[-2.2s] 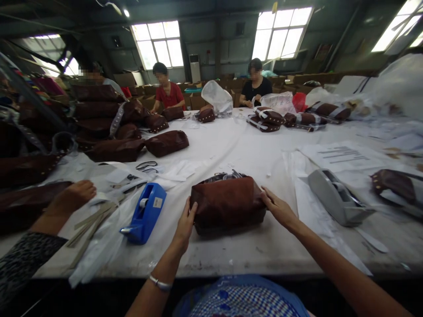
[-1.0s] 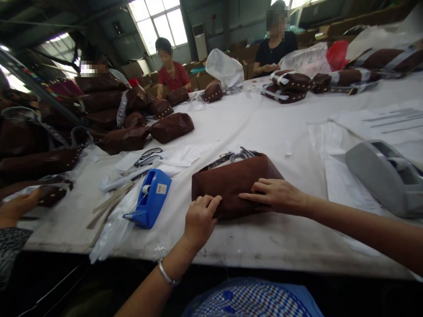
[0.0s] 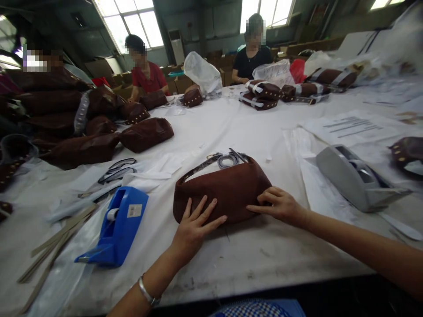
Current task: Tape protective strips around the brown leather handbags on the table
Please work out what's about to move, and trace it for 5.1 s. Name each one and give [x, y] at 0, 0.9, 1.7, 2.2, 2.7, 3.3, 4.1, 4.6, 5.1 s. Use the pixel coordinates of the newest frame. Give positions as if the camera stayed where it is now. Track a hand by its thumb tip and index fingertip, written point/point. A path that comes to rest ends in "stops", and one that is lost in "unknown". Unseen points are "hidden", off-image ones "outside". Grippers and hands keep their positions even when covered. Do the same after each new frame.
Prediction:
brown leather handbag: [223, 192] [218, 186] [219, 183] [203, 177] [230, 215] [228, 206] [226, 202] [226, 201] [216, 200]
left hand: [204, 221]/[226, 215] [217, 203]/[216, 184] [211, 201]/[205, 182] [225, 210]/[234, 193] [219, 259]/[219, 231] [201, 239]/[215, 225] [221, 223]/[214, 200] [212, 226]/[192, 199] unknown
right hand: [262, 203]/[248, 205] [227, 193]/[223, 174] [259, 175]/[247, 180] [231, 184]/[225, 156] [223, 221]/[215, 196] [254, 216]/[234, 216] [228, 217]/[223, 195] [207, 226]/[193, 207] [192, 237]/[175, 217]

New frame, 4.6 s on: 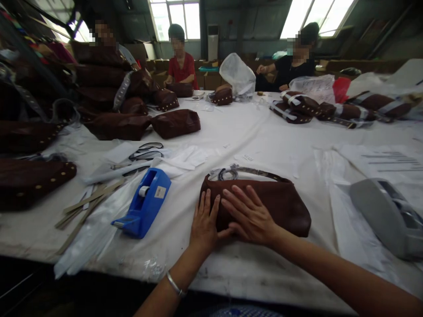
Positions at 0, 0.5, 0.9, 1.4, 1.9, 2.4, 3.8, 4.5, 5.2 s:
brown leather handbag: [254, 208] [249, 205] [252, 201] [248, 195] [250, 194] [243, 193] [247, 191] [249, 190] [258, 192]
right hand: [233, 226]/[226, 205] [217, 233]/[207, 210] [222, 225]/[212, 208] [245, 215]/[244, 193] [260, 213]/[260, 190] [270, 208]/[280, 189] [248, 195]/[246, 178] [234, 167]/[240, 174] [226, 180]/[216, 175]

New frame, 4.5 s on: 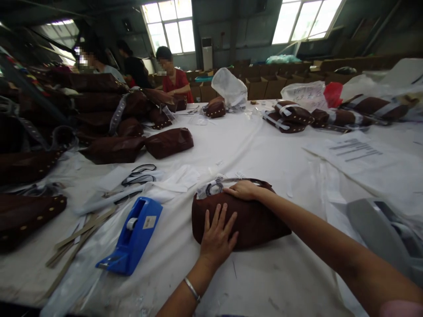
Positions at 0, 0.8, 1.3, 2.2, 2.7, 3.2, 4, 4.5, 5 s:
brown leather handbag: [239, 217] [245, 224] [243, 222] [240, 219] [242, 216] [238, 216] [238, 216] [237, 217] [232, 223]
white foam roll: hidden hidden hidden [255, 182] [257, 247] hidden hidden hidden [293, 235]
left hand: [238, 233]/[238, 214] [237, 243]/[240, 224] unknown
right hand: [225, 191]/[232, 196] [212, 211]/[202, 206] [152, 176]/[154, 172] [295, 208]/[284, 203] [302, 253]/[292, 243] [289, 248]/[280, 238] [284, 253]/[277, 243] [268, 230]/[262, 229] [265, 243]/[258, 235]

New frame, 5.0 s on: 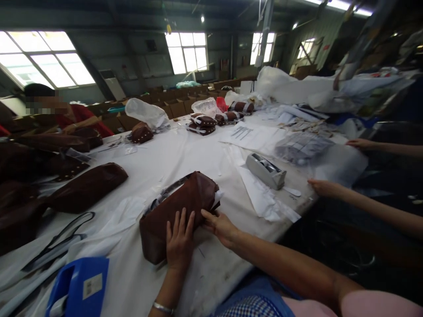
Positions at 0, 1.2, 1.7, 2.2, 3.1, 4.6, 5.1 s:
brown leather handbag: [178, 216] [173, 212] [160, 205] [177, 207] [180, 216] [185, 218] [184, 216]
white foam roll: [217, 195] [198, 204] [177, 198] [205, 204] hidden hidden hidden
translucent protective strip: hidden hidden hidden hidden [193, 177] [198, 204] [194, 202]
left hand: [188, 229]/[193, 213] [179, 228]/[181, 208] [164, 223]/[156, 206] [178, 227]/[185, 210] [199, 223]/[201, 212] [202, 230]/[206, 214] unknown
right hand: [202, 212]/[200, 211] [243, 212]/[237, 210] [220, 226]/[214, 208] [202, 195]/[201, 191] [184, 188]/[184, 182] [220, 222]/[210, 227] unknown

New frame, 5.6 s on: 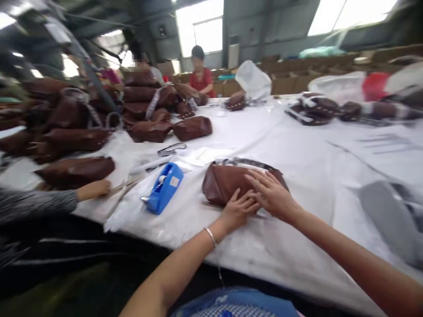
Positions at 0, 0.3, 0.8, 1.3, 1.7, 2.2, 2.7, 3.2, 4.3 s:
translucent protective strip: [258, 176] [262, 189] [263, 189] [264, 195] stops
left hand: [248, 208]/[257, 202] [252, 211]/[266, 206] stops
right hand: [252, 194]/[244, 178] [272, 204]/[266, 189] [263, 212]/[263, 194] [263, 242]/[255, 230] [258, 232]/[254, 228] [263, 233]/[257, 223] [264, 226]/[258, 221] [271, 229]/[260, 225] [272, 198]/[264, 194]

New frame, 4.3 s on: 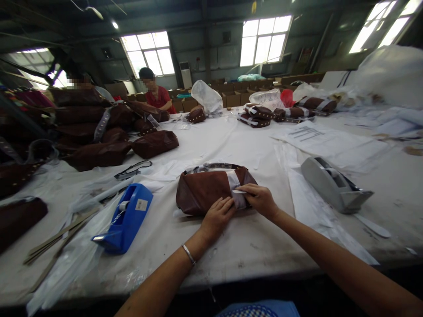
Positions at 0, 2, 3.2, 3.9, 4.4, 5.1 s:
piece of clear tape: hidden hidden [378, 218] [232, 185] hidden hidden
left hand: [230, 212]/[237, 205] [225, 211]/[242, 194] [226, 209]/[244, 192] [230, 207]/[236, 196] [231, 207]/[237, 197] [191, 214]/[203, 200]
right hand: [243, 191]/[236, 190] [347, 174]/[350, 182] [401, 223]/[383, 215] [235, 186]/[236, 187] [235, 159]/[236, 156] [231, 203]/[229, 206]

